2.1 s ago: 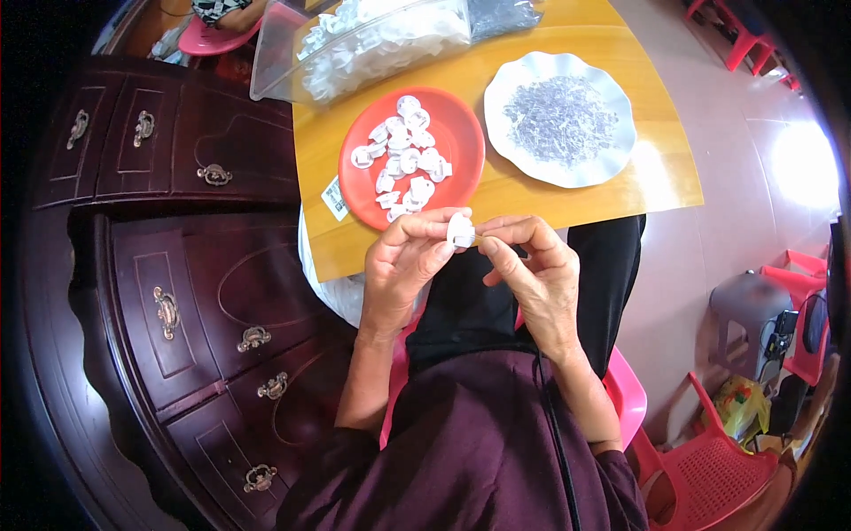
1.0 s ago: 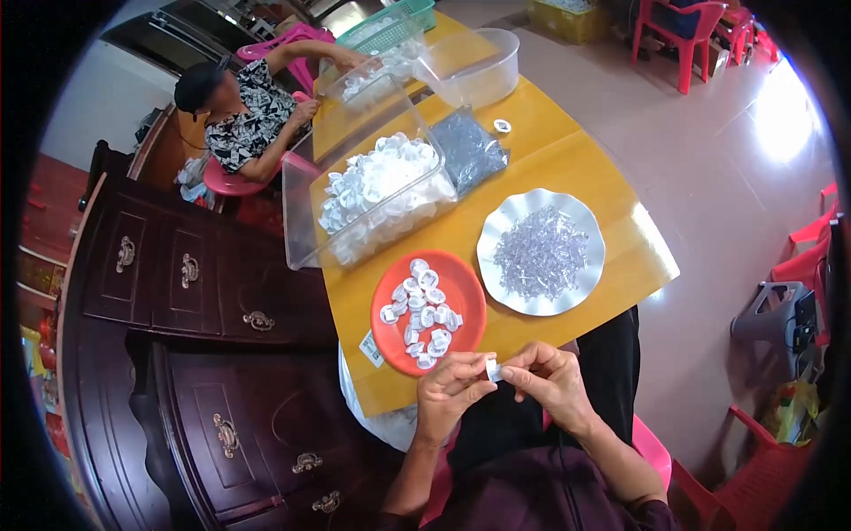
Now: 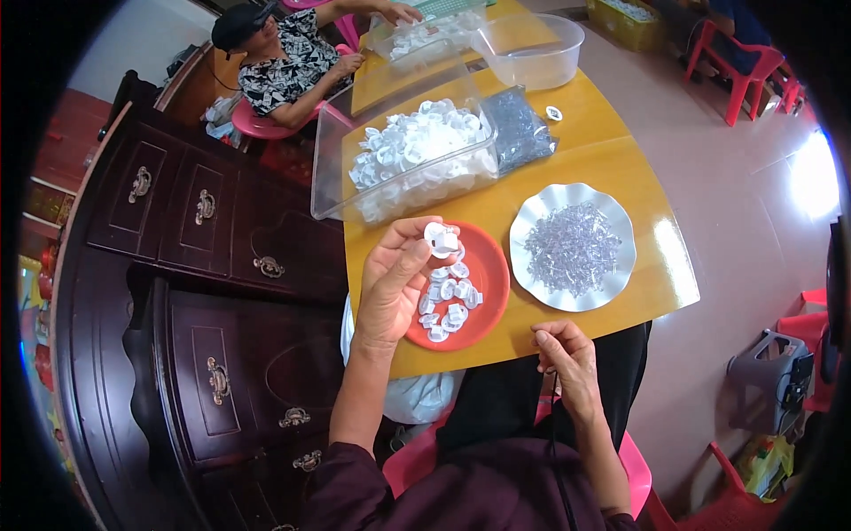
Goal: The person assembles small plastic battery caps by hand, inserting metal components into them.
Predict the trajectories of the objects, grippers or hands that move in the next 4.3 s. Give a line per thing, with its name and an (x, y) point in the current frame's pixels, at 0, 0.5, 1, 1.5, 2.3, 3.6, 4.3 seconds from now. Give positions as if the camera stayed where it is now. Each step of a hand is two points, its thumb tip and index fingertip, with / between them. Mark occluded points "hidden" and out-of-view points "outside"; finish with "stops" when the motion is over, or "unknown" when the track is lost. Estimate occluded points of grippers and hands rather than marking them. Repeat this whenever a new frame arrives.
small metal pin: hidden hidden hidden (528, 278) (494, 336) (494, 362) (519, 352)
left hand: (416, 241)/(430, 217) (437, 199)/(433, 171) (562, 249)/(558, 240) (526, 268)/(523, 267) (494, 341)/(493, 326) (486, 356)/(484, 357) (438, 298)/(430, 292)
right hand: (541, 334)/(534, 331) (539, 329)/(532, 330) (530, 334)/(526, 336) (543, 320)/(536, 315) (524, 348)/(522, 346) (503, 364)/(503, 362) (522, 356)/(523, 356)

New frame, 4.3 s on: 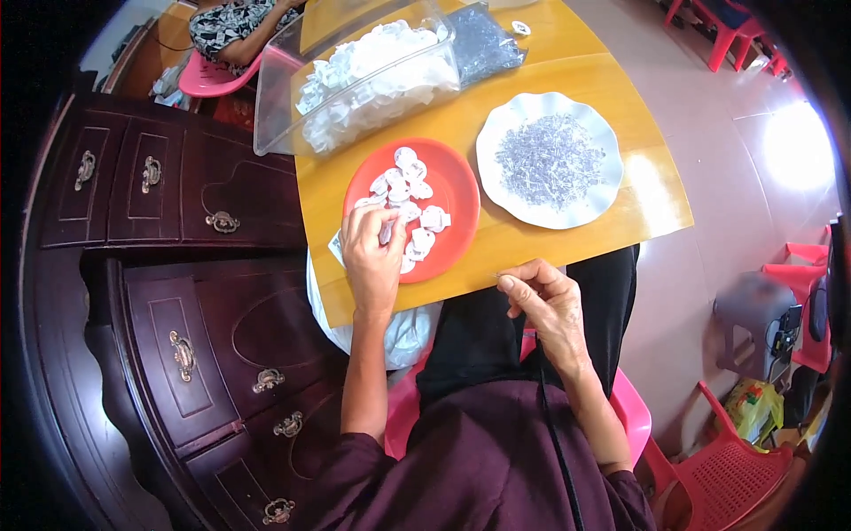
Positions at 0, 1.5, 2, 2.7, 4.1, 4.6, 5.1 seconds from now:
white plastic battery cap: hidden (457, 281) (460, 282) (465, 284) (491, 291) (484, 250) hidden
small metal pin: (497, 277) (475, 291) (476, 294) (480, 294) (501, 292) (493, 255) hidden
left hand: (402, 224)/(391, 218) (452, 302)/(435, 270) unknown
right hand: (502, 282)/(502, 283) (482, 300)/(485, 290) (483, 303)/(486, 292) (488, 304)/(489, 292) (508, 296)/(509, 292) (499, 261)/(496, 253) (506, 261)/(498, 251)

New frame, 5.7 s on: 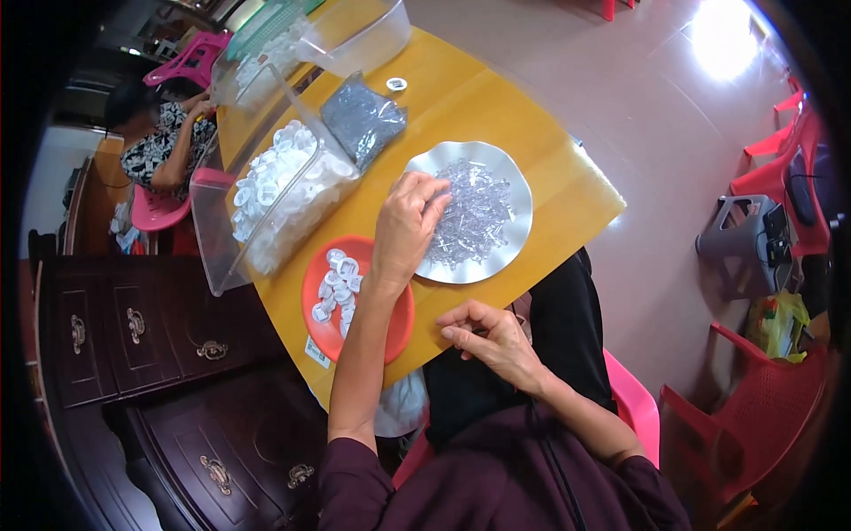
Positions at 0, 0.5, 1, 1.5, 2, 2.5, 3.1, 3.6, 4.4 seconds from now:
white plastic battery cap: hidden hidden hidden hidden hidden (402, 349) (417, 361) (419, 365) (423, 369)
small metal pin: hidden (427, 219) (443, 329) (429, 327) (431, 331) (426, 352) (434, 370) stops
left hand: (445, 199)/(443, 184) (427, 228)/(423, 225) (431, 333)/(428, 332) (369, 306)/(364, 298) (359, 294)/(353, 286) (387, 362)/(388, 350) (397, 363)/(398, 360) (399, 366)/(401, 362) (412, 371)/(410, 365)
right hand: (449, 329)/(443, 322) (460, 317)/(454, 308) (447, 334)/(446, 330) (443, 326)/(441, 327) (444, 332)/(441, 327) (435, 358)/(432, 343) (444, 378)/(442, 363) (447, 381)/(445, 369) (454, 376)/(451, 370)

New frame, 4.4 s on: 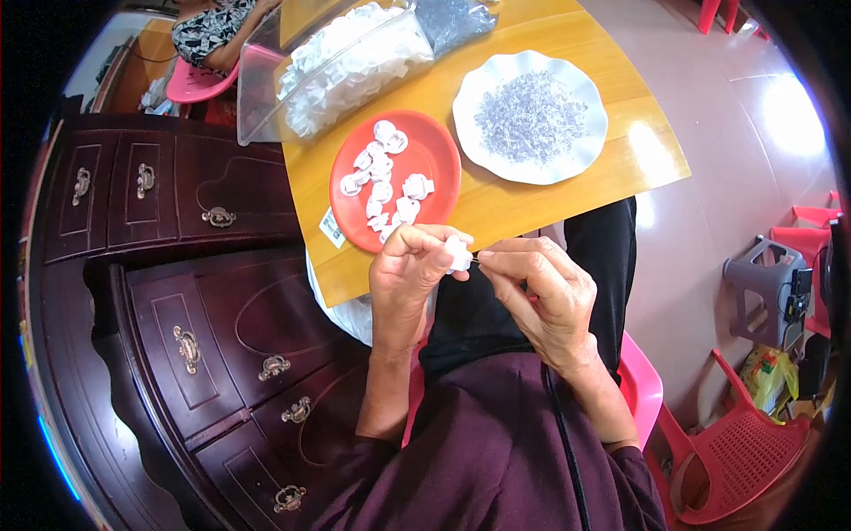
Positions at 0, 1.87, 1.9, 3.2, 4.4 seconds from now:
white plastic battery cap: (457, 254) (485, 269) (486, 269) hidden hidden
small metal pin: (475, 259) (498, 271) (500, 272) hidden hidden
left hand: (446, 252)/(443, 248) (482, 294)/(474, 252) (483, 294)/(475, 254) (345, 32)/(341, 10) (527, 109)/(528, 101)
right hand: (489, 272)/(492, 260) (507, 276)/(505, 268) (508, 276)/(506, 269) (510, 209)/(506, 206) (502, 212)/(500, 210)

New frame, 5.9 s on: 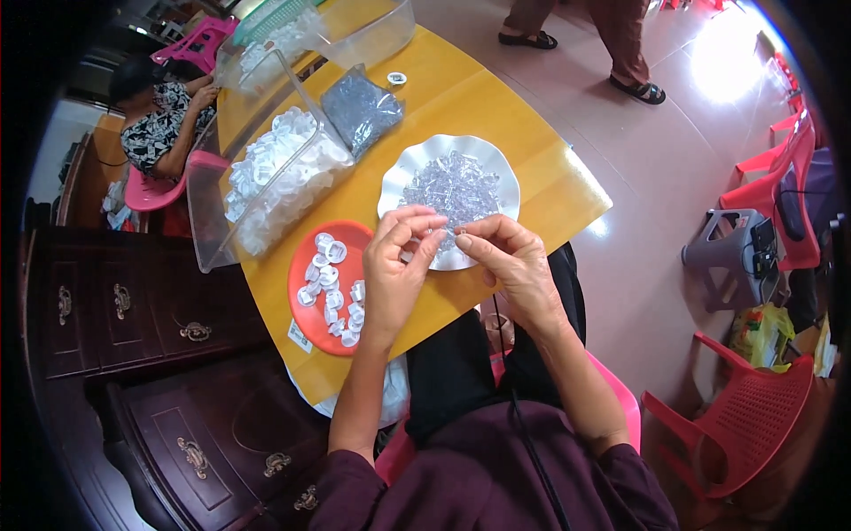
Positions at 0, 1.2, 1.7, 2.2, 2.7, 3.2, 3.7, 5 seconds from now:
white plastic battery cap: (359, 291) (359, 291) (367, 288) (389, 334) (395, 344) (399, 342) (407, 343) (416, 347)
small metal pin: (452, 234) (435, 334) (429, 338) (407, 340) (411, 344) (415, 344) hidden (432, 340)
left hand: (441, 235)/(440, 221) (367, 312)/(353, 292) (368, 298)/(354, 284) (402, 346)/(380, 320) (403, 359)/(381, 328) (408, 358)/(386, 325) (415, 358)/(396, 326) (427, 361)/(410, 329)
right hand: (463, 240)/(462, 239) (443, 337)/(444, 332) (441, 341)/(441, 336) (414, 348)/(412, 335) (418, 350)/(415, 339) (422, 350)/(419, 336) unknown

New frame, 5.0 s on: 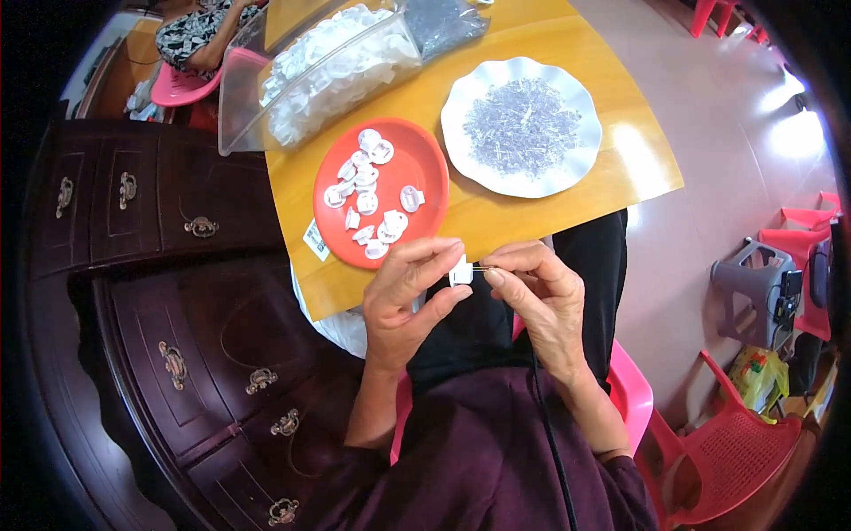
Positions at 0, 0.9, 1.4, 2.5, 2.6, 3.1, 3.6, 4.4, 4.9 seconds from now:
white plastic battery cap: (460, 271) (492, 282) (519, 285) hidden hidden hidden hidden hidden hidden
small metal pin: (479, 268) (506, 279) (528, 286) hidden hidden hidden hidden hidden hidden
left hand: (465, 291)/(459, 248) (491, 302)/(485, 259) (515, 306)/(517, 270) (290, 65)/(270, 40) (307, 69)/(286, 42) (319, 65)/(319, 30) (388, 24)/(380, 0) (540, 137)/(540, 116) (512, 111)/(511, 103)
right hand: (490, 277)/(491, 263) (516, 281)/(513, 272) (534, 287)/(533, 287) (520, 230)/(518, 237) (518, 229)/(517, 236) (512, 232)/(511, 240) (518, 227)/(517, 235) (514, 217)/(512, 225) (509, 221)/(505, 227)

